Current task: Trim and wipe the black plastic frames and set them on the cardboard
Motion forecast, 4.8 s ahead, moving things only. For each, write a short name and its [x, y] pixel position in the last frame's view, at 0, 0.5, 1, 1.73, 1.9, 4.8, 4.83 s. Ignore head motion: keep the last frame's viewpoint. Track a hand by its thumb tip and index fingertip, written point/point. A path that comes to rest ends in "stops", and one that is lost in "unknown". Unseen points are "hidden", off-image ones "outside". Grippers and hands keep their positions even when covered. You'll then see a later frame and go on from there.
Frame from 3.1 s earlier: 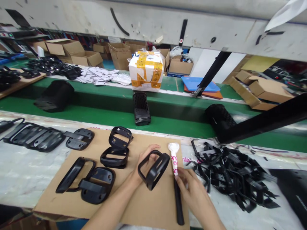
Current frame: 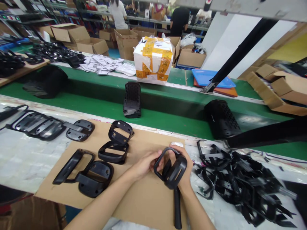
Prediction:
black plastic frame with strap: [172, 169] [177, 155] [158, 161] [160, 170] [159, 170] hidden hidden
left hand: [161, 148]/[161, 164] [164, 154]/[164, 154] [153, 140]/[152, 153] [159, 149]/[156, 159] [159, 148]/[156, 158] unknown
right hand: [169, 150]/[169, 148] [180, 146]/[182, 140] [168, 153]/[164, 146] [162, 154]/[156, 147] [162, 154]/[156, 147] [159, 152]/[159, 162] [159, 152]/[159, 161]

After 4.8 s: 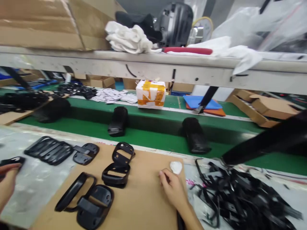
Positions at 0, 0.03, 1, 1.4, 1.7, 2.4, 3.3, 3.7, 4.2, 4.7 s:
black slotted plastic frame: [123, 153] [123, 153] [146, 166] [159, 174] [160, 151] [166, 167] [154, 154] [158, 156] [163, 167] [167, 172]
bent black plastic strip: [199, 169] [199, 169] [199, 160] [190, 153] [163, 162] [161, 154] [169, 158] [156, 155] [157, 154] [162, 159]
right hand: [160, 171]/[161, 183] [160, 171]/[161, 183] [198, 162]/[199, 167] [195, 157]/[196, 158] [166, 165]/[164, 164] [171, 167]/[167, 174] [171, 168]/[168, 171] [163, 170]/[157, 165] [163, 173]/[154, 168] [172, 165]/[173, 156]

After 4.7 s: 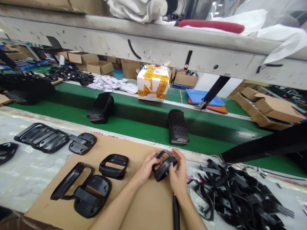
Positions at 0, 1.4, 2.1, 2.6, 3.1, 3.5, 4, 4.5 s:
black slotted plastic frame: [165, 167] [163, 174] [171, 179] [178, 187] [189, 180] [187, 176] [187, 179] [165, 173]
bent black plastic strip: [161, 153] [158, 163] [160, 170] [163, 177] [175, 169] [173, 166] [173, 167] [163, 165]
left hand: [161, 160]/[162, 157] [162, 153]/[160, 162] [165, 155]/[164, 167] [168, 163]/[166, 173] [173, 169]/[174, 179] [171, 167]/[170, 175] [174, 170]/[171, 178] [157, 159]/[161, 155]
right hand: [170, 160]/[173, 152] [167, 163]/[163, 156] [181, 165]/[167, 160] [184, 165]/[170, 169] unknown

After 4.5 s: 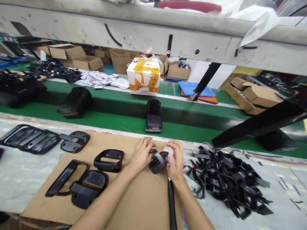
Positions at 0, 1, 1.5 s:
mallet with white wrapped head: [171, 187] [163, 188] [169, 184]
right hand: [170, 152]/[167, 146] [169, 195]/[165, 189] [170, 190]/[168, 184]

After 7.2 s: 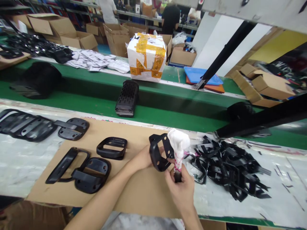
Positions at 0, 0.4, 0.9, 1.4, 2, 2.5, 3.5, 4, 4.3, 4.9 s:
black slotted plastic frame: [161, 151] [167, 156] [166, 150] [167, 151] [168, 152] [168, 152] [160, 145] [152, 145] [153, 148] [158, 156]
bent black plastic strip: [153, 139] [165, 149] [161, 143] [162, 146] [163, 147] [163, 148] [153, 141] [139, 139] [141, 142] [145, 149]
mallet with white wrapped head: [178, 160] [183, 157] [178, 143] [180, 184] [186, 179] [179, 181] [179, 179] [177, 163] [175, 169] [178, 186]
left hand: [166, 149]/[161, 156] [157, 154]/[162, 142] [155, 145]/[160, 133] [153, 147]/[159, 134] [154, 149]/[158, 134] [153, 149]/[158, 135] [150, 139]/[155, 135] [150, 139]/[152, 144] unknown
right hand: [167, 168]/[168, 164] [174, 153]/[179, 164] [171, 143]/[174, 153] [179, 192]/[174, 183] [181, 185]/[175, 181] [176, 185]/[172, 182] [182, 178]/[173, 176] [174, 172]/[175, 163] [175, 164]/[175, 153] [159, 146]/[156, 138]

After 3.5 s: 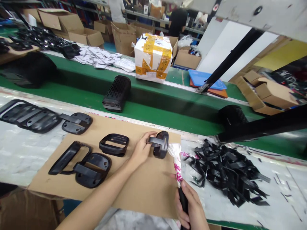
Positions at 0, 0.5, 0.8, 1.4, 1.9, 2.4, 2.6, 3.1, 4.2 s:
black slotted plastic frame: [161, 144] [153, 144] [155, 147] [159, 155] [162, 152] [169, 141] [169, 140] [168, 138] [164, 131]
bent black plastic strip: [154, 141] [141, 138] [142, 140] [146, 148] [150, 145] [158, 132] [157, 132] [156, 132] [149, 132]
mallet with white wrapped head: [179, 179] [177, 164] [175, 169] [179, 185] [179, 185] [179, 185] [179, 185] [179, 185] hidden
left hand: [152, 138]/[156, 134] [152, 138]/[153, 143] unknown
right hand: [181, 179]/[172, 176] [174, 172]/[175, 164] [176, 164]/[176, 154] [160, 145]/[158, 138] [165, 143]/[166, 135] [162, 144]/[156, 146] [160, 144]/[155, 146] [160, 143]/[155, 143] [164, 142]/[161, 145]

